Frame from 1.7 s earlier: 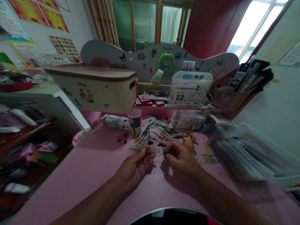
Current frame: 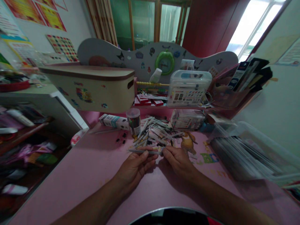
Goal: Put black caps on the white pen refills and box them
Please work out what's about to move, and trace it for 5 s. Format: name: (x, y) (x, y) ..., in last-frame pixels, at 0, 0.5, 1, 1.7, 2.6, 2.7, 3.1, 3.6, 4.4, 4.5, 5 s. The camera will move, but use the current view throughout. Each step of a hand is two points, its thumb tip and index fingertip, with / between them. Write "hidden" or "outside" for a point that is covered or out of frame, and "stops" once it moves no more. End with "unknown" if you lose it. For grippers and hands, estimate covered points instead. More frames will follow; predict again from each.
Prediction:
white pen barrel: (145, 152) (145, 152) (146, 152) (146, 153) (141, 156) (141, 155) (141, 158) (142, 154) (154, 159) stops
small black pen cap: (161, 153) (161, 153) (162, 153) hidden (148, 170) (148, 170) (142, 176) (136, 176) hidden hidden hidden
left hand: (149, 152)/(150, 149) (150, 153)/(150, 150) (150, 152)/(150, 150) (152, 154)/(152, 151) (140, 147)/(145, 150) (139, 146)/(145, 150) (143, 147)/(147, 153) (144, 149)/(150, 152) (158, 161)/(162, 159) (158, 161)/(163, 159) (156, 161)/(160, 166)
right hand: (164, 158)/(164, 161) (163, 156)/(162, 157) (163, 156)/(163, 158) (161, 154)/(164, 162) (177, 144)/(174, 146) (175, 146)/(172, 149) (190, 143)/(189, 146) (184, 150)/(185, 152) (169, 149)/(166, 149) (168, 150)/(165, 150) (164, 151)/(159, 154)

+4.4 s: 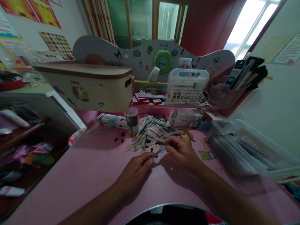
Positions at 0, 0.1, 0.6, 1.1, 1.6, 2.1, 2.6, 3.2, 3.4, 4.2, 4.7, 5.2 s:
white pen barrel: (152, 157) (152, 157) (153, 155) (154, 155) (156, 156) (188, 140) (242, 143) hidden hidden hidden hidden hidden
left hand: (156, 159)/(161, 157) (156, 159)/(162, 157) (154, 159)/(158, 164) (155, 159)/(160, 163) (156, 160)/(159, 164) (149, 157)/(154, 147) (152, 161)/(156, 156) (153, 161)/(157, 158) (153, 161)/(157, 158) (151, 159)/(155, 159) (152, 155)/(152, 152) (144, 145)/(147, 151)
right hand: (167, 147)/(164, 147) (167, 148)/(164, 148) (162, 150)/(157, 152) (160, 149)/(158, 153) (159, 156)/(157, 161) (202, 144)/(199, 148) (245, 144)/(256, 155) (241, 143)/(253, 156) (234, 129)/(238, 139) (161, 142)/(160, 139) (168, 134)/(167, 138) unknown

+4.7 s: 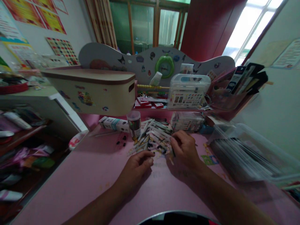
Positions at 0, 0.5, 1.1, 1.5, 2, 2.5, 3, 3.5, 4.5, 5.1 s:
white pen barrel: hidden (145, 155) (144, 154) (138, 147) (140, 148) (141, 150) (139, 150) (140, 150) (143, 152) (143, 152)
left hand: (154, 159)/(154, 156) (147, 150)/(150, 155) (146, 154)/(148, 152) (139, 148)/(140, 146) (140, 148)/(141, 147) (138, 149)/(141, 149) (141, 149)/(142, 149) (144, 152)/(145, 149) (148, 154)/(149, 151) (147, 153)/(148, 150)

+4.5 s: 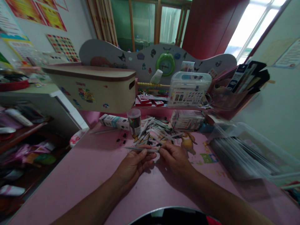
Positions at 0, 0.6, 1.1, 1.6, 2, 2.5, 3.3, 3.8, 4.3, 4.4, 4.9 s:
small black pen cap: (159, 151) (158, 151) (159, 152) (158, 153) (159, 153) (158, 153) (159, 156) (140, 170) hidden hidden hidden
left hand: (148, 151)/(149, 148) (146, 151)/(148, 147) (148, 151)/(148, 148) (149, 152)/(148, 148) (148, 152)/(148, 148) (150, 152)/(149, 149) (149, 150)/(148, 149) (142, 149)/(145, 150) (139, 146)/(144, 149) (139, 146)/(144, 149) (150, 151)/(152, 155)
right hand: (160, 150)/(160, 158) (161, 156)/(160, 159) (161, 158)/(160, 158) (161, 157)/(161, 157) (160, 157)/(160, 156) (159, 157)/(159, 157) (160, 156)/(160, 158) (175, 138)/(172, 138) (172, 147)/(169, 148) (170, 146)/(169, 148) (168, 150)/(167, 148)

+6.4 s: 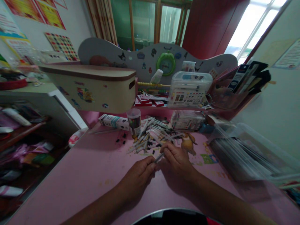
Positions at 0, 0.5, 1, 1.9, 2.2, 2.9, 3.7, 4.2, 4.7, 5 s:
left hand: (158, 164)/(156, 173) (158, 163)/(157, 172) (160, 166)/(160, 169) (158, 166)/(157, 170) (159, 166)/(157, 170) (159, 168)/(157, 172) (159, 168)/(157, 172) (161, 169)/(159, 170) (150, 152)/(152, 158) (149, 150)/(150, 155)
right hand: (164, 150)/(161, 155) (163, 154)/(160, 157) (160, 154)/(161, 152) (265, 148)/(270, 157) (263, 151)/(272, 158) (187, 144)/(187, 148) (180, 152)/(177, 149) (189, 157)/(186, 153) (172, 157)/(172, 159) (179, 156)/(178, 156)

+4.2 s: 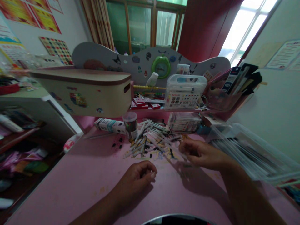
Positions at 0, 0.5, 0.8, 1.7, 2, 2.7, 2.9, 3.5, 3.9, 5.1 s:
white pen barrel: hidden (145, 162) (144, 162) (143, 159) (143, 158) (137, 152) (137, 152) (135, 151) (144, 159) (139, 153)
black ink refill: (171, 151) (173, 151) (173, 152) (167, 153) (165, 151) (160, 155) (160, 155) (155, 153) hidden hidden
left hand: (158, 174)/(156, 175) (147, 156)/(149, 162) (146, 154)/(147, 159) (149, 160)/(147, 158) (146, 156)/(145, 157) (137, 151)/(137, 150) (137, 151)/(137, 149) (137, 151)/(137, 149) (144, 155)/(145, 155) (141, 155)/(141, 152)
right hand: (186, 160)/(184, 156) (169, 161)/(170, 162) (176, 159)/(176, 158) (180, 160)/(178, 159) (178, 157)/(176, 156) (176, 158)/(175, 155) (176, 158)/(175, 155) (169, 158)/(170, 155) (164, 182)/(157, 173) (162, 160)/(159, 159)

